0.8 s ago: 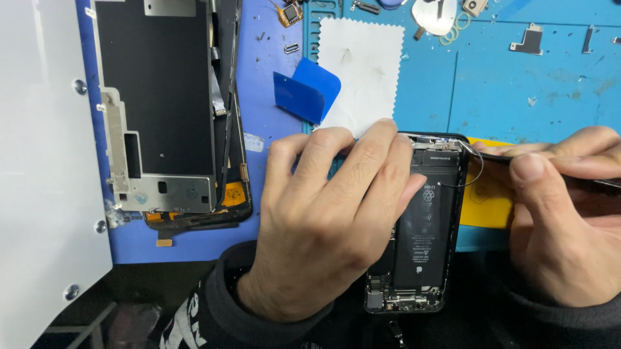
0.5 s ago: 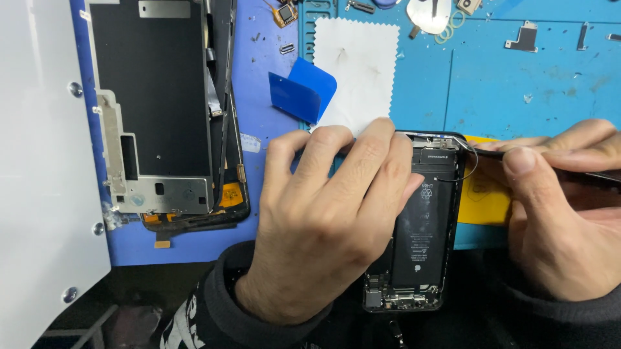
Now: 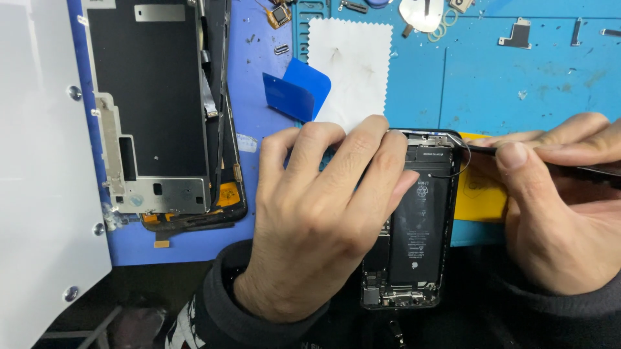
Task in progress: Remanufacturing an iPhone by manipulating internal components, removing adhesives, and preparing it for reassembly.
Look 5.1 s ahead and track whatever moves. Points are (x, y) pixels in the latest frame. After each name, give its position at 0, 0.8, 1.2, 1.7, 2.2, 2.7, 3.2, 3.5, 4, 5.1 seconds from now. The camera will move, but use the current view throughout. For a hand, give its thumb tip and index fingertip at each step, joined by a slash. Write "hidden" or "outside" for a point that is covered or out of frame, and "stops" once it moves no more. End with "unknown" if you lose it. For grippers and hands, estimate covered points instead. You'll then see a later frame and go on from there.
thin black adhesive strip: (467, 166) (463, 163) (462, 163) (460, 164) (458, 162) (456, 164) (454, 163) (452, 160) stops
left hand: (408, 182)/(398, 135) (416, 182)/(406, 133) (413, 179)/(403, 135) (422, 180)/(405, 134) (431, 185)/(413, 132) (428, 191)/(418, 140) (431, 178)/(419, 129) (429, 178)/(420, 132) (418, 166)/(426, 130) (424, 171)/(427, 131)
right hand: (511, 152)/(547, 168) (504, 146)/(546, 157) (503, 146)/(546, 158) (505, 152)/(543, 166) (503, 151)/(541, 159) (501, 144)/(541, 159) (498, 152)/(540, 161) (499, 149)/(535, 156) (499, 147)/(535, 158) (491, 144)/(535, 157)

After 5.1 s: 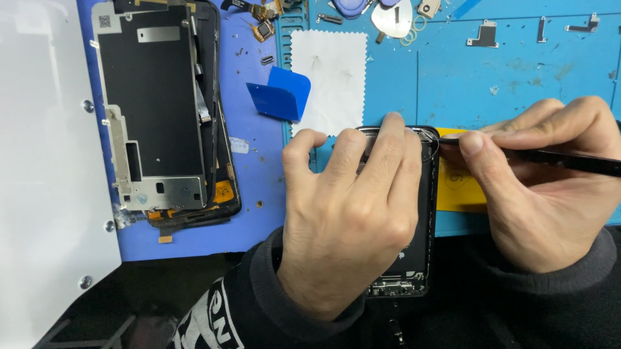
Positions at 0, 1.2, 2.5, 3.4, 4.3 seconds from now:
black curved tweezers: (519, 153) (529, 170) (530, 166) (534, 167) (567, 179)
thin black adhesive strip: (435, 152) (438, 146) (449, 139) (450, 144) (449, 149)
left hand: (403, 166)/(403, 129) (395, 173)/(411, 127) (408, 169)/(414, 126) stops
right hand: (473, 139)/(515, 148) (489, 161)/(532, 172) (487, 157)/(532, 171) (490, 156)/(532, 170) (549, 175)/(557, 180)

